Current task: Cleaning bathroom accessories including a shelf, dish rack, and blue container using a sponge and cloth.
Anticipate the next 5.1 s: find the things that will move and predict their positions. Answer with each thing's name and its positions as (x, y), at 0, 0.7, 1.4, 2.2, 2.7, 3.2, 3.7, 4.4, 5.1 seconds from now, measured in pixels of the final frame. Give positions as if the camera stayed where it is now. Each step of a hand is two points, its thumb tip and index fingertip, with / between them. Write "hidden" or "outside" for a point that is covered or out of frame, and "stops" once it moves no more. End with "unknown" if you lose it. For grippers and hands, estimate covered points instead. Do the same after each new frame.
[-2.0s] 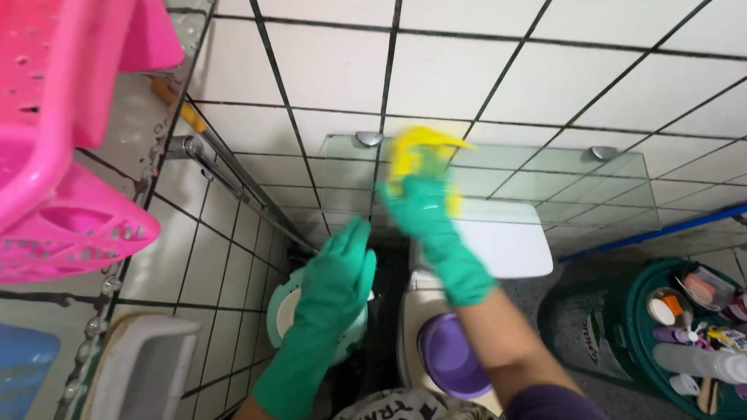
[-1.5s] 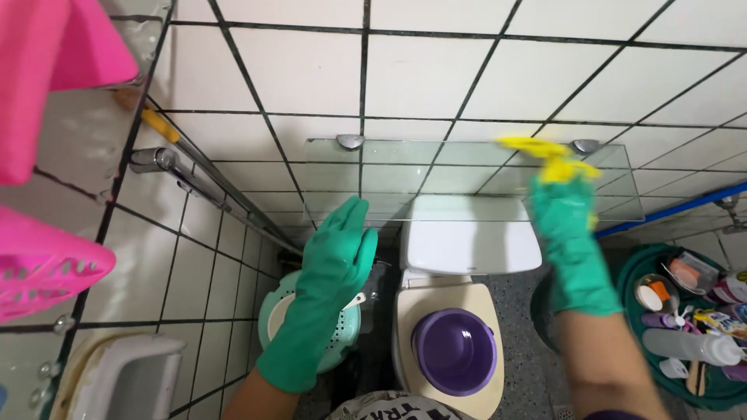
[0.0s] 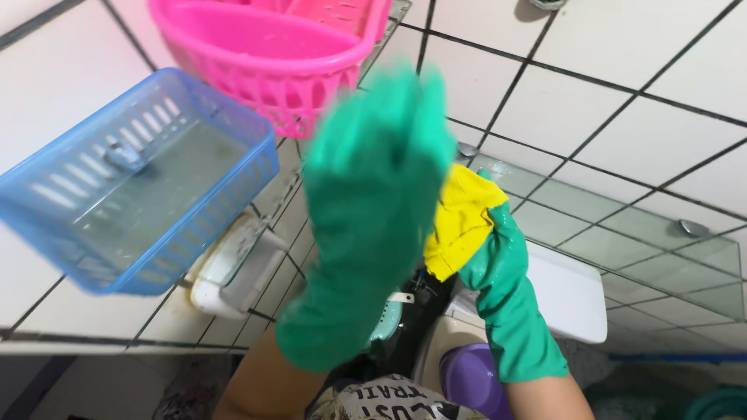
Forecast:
yellow cleaning cloth: (460, 217) (478, 225) (683, 412) outside (683, 362) (656, 336) (602, 300) (583, 228) (573, 240)
pink plastic caddy: (274, 52) (371, 46) (668, 338) (644, 318) (638, 307) (600, 282) (577, 245) (559, 190) (532, 186)
green rubber glove: (511, 297) (522, 317) outside outside outside outside outside (620, 325) (642, 418)
green rubber glove: (368, 216) (382, 201) (508, 366) (521, 338) (540, 353) (518, 322) (505, 270) (480, 238) (512, 313)
left hand: (429, 139)/(429, 85) (449, 112)/(451, 92) (585, 398)/(617, 377) (637, 363)/(627, 344) (659, 363)/(640, 347) (632, 326)/(608, 319) (608, 277)/(592, 264) (550, 238)/(569, 209) (605, 316)/(616, 275)
right hand: (497, 200)/(463, 171) (520, 218)/(493, 185) (646, 373)/(669, 373) outside/(704, 414) (629, 368)/(637, 352) (592, 354)/(601, 334) (550, 335)/(576, 305) (576, 246)/(567, 231) (632, 326)/(633, 305)

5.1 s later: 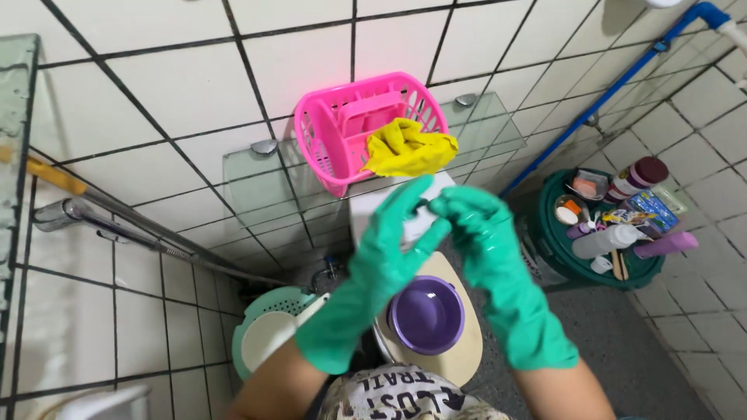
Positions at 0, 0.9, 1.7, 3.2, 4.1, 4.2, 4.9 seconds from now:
green rubber glove: (504, 274) (461, 369) (533, 398) outside outside outside outside
green rubber glove: (373, 274) (378, 285) (560, 390) outside outside outside outside
left hand: (436, 224)/(421, 187) (423, 243)/(415, 245) (618, 348)/(638, 327) outside outside outside (730, 153)/(715, 134)
right hand: (461, 212)/(455, 194) (413, 322)/(404, 302) (580, 388)/(582, 364) outside outside outside outside

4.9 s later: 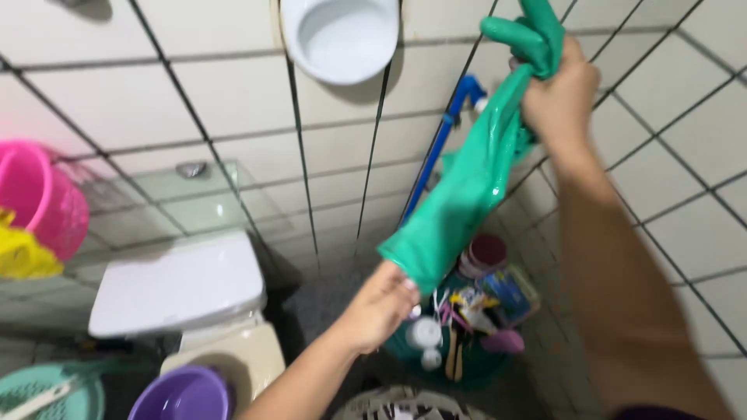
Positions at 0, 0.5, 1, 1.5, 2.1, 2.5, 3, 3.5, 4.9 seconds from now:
yellow cleaning cloth: (23, 251) (23, 251) (23, 251) (23, 251) (23, 251) (23, 251) (23, 251) (23, 251) (58, 161)
pink plastic caddy: (37, 198) (37, 198) (37, 198) (37, 198) (37, 198) (37, 198) (37, 198) (37, 198) (72, 125)
green rubber glove: (531, 41) (573, 118) (577, 83) (557, 62) (474, 108) (461, 107) (459, 113) (463, 94) (463, 94)
green rubber glove: (467, 192) (495, 79) (481, 97) (463, 111) (482, 134) (482, 134) (482, 134) (482, 134) hidden
left hand: (412, 254)/(416, 224) (422, 137)/(419, 112) (450, 128)/(426, 117) (429, 146)/(421, 130) (409, 141)/(425, 135) (423, 145)/(419, 141) (422, 150)/(413, 148) (418, 194)/(415, 190) outside
right hand: (519, 59)/(531, 45) (584, 32)/(589, 32) (628, 3)/(591, 8) (634, 1)/(599, 7) (528, 117)/(518, 130) (539, 95)/(545, 91) (504, 156)/(501, 146) (499, 181)/(496, 181) (101, 172)/(89, 174)

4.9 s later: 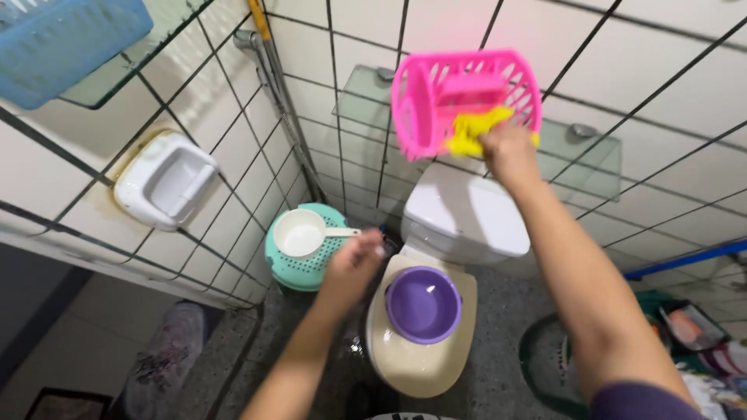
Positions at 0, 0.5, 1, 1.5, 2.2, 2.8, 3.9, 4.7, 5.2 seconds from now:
yellow cleaning cloth: (476, 131) (437, 219) (503, 226) (440, 195) (425, 214) (403, 232) (477, 198) (485, 206) (489, 211)
pink plastic caddy: (465, 103) (462, 173) (435, 185) (424, 167) (449, 160) (429, 160) (439, 188) (458, 198) (448, 191)
left hand: (380, 255)/(377, 235) (400, 200)/(388, 164) (398, 203)/(388, 164) (388, 198)/(390, 147) (407, 194)/(431, 151) (393, 186)/(403, 141) (397, 196)/(414, 152) (410, 207)/(442, 174) (400, 195)/(417, 153)
right hand: (489, 148)/(483, 146) (440, 241)/(429, 212) (508, 228)/(508, 218) (444, 201)/(457, 186) (419, 173)/(422, 156) (438, 238)/(430, 219) (495, 192)/(511, 187) (447, 208)/(457, 199) (503, 224)/(497, 215)

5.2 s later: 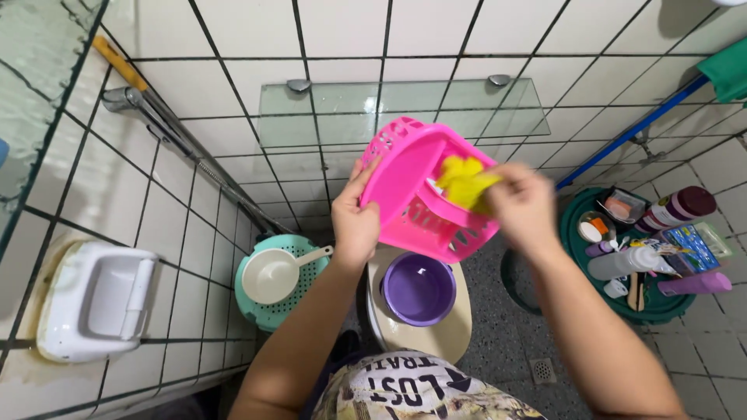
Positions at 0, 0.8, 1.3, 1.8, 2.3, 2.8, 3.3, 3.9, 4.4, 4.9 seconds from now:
yellow cleaning cloth: (465, 183) (473, 207) (490, 211) (452, 228) (496, 209) (486, 169) (480, 176) (498, 206) (450, 206) (467, 229)
pink plastic caddy: (430, 189) (438, 187) (463, 205) (442, 175) (404, 203) (421, 208) (422, 205) (403, 196) (397, 197) (406, 216)
left hand: (375, 205)/(375, 157) (366, 198)/(360, 145) (421, 190)/(420, 143) (440, 187)/(452, 153) (425, 197)/(410, 194) (450, 219)/(433, 220) (454, 224)/(436, 226) (458, 239)/(440, 238) (449, 246)/(440, 242) (469, 286)/(455, 282)
right hand: (487, 194)/(477, 188) (472, 221)/(485, 203) (486, 205)/(497, 194) (456, 226)/(466, 220) (512, 201)/(525, 196) (467, 180)/(457, 173) (487, 177)/(447, 177) (491, 231)/(492, 217) (466, 235)/(454, 213) (466, 203)/(445, 185)

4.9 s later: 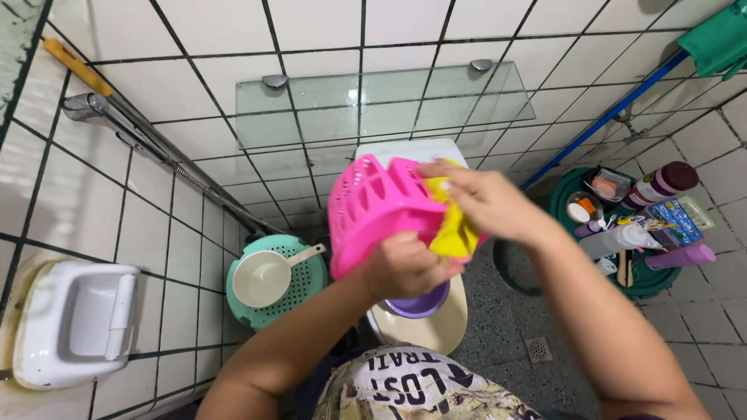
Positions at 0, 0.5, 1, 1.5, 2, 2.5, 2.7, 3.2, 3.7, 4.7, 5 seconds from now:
yellow cleaning cloth: (453, 219) (534, 196) (434, 141) (477, 135) (389, 187) (413, 228) (449, 183) (446, 176) (510, 162) (461, 202) (431, 244)
pink plastic caddy: (391, 210) (385, 186) (415, 226) (408, 198) (406, 142) (377, 156) (402, 174) (408, 188) (388, 193) (383, 181) (373, 156)
left hand: (458, 276)/(444, 274) (325, 161)/(334, 168) (373, 182)/(386, 191) (355, 182)/(366, 186) (339, 154)/(356, 165) (322, 143)/(346, 149) (350, 157)/(372, 161) (368, 166)/(394, 172) (357, 176)/(375, 172) (345, 170)/(370, 171) (329, 152)/(352, 147)
right hand: (450, 193)/(428, 177) (609, 178)/(564, 169) (431, 139)/(445, 98) (497, 130)/(499, 123) (398, 227)/(392, 193) (442, 223)/(432, 205) (451, 192)/(456, 178) (417, 221)/(409, 202) (530, 165)/(531, 151) (459, 203)/(439, 196) (458, 215)/(419, 206)

